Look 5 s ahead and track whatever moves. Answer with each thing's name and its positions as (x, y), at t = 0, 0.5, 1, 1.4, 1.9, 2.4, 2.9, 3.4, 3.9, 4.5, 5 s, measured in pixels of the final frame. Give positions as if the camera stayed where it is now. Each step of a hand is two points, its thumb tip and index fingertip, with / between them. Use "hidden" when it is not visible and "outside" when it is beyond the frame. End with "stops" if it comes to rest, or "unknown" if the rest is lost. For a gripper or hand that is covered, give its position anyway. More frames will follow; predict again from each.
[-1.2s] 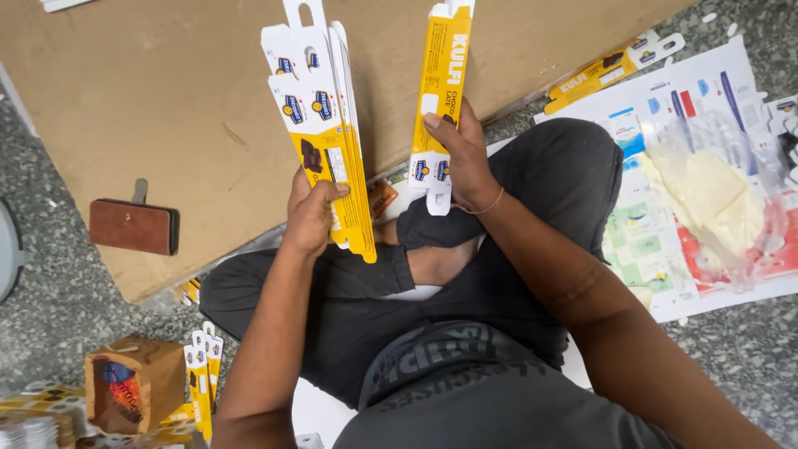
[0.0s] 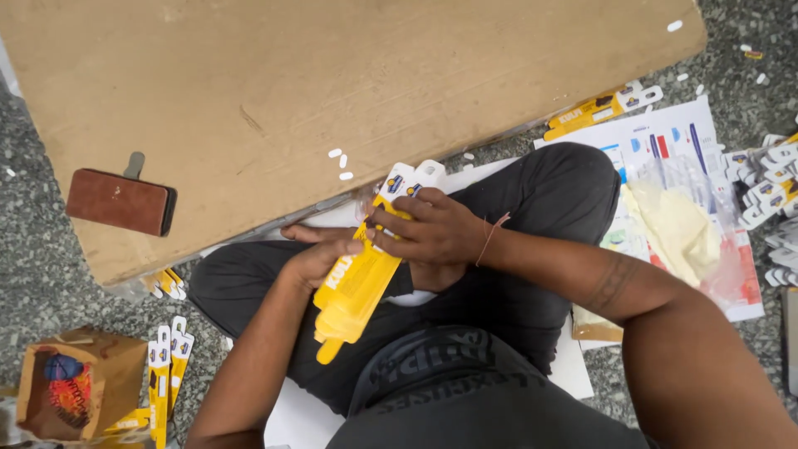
stack of yellow and white kulfi cartons: (372, 259) (353, 169) (328, 105) (313, 116) (312, 116) (313, 121) (319, 105) (326, 116) (328, 125) (327, 126) (327, 133)
fanned bunch of yellow and white kulfi cartons: hidden hidden hidden hidden hidden hidden hidden hidden hidden (319, 50) (320, 30)
left hand: (354, 236)/(378, 235) (351, 237)/(345, 175) (341, 162)/(311, 68) (329, 172)/(272, 84) (323, 180)/(245, 80) (323, 133)/(263, 74) (340, 170)/(271, 60) (340, 167)/(273, 58) (285, 98)/(281, 67) (289, 100)/(283, 67) (279, 84)/(273, 60)
right hand: (396, 244)/(372, 237) (375, 261)/(355, 234) (345, 158)/(305, 49) (349, 144)/(305, 52) (352, 155)/(296, 54) (352, 158)/(305, 72) (353, 152)/(295, 48) (347, 179)/(290, 78) (341, 177)/(296, 97) (340, 180)/(294, 103) (341, 181)/(308, 110)

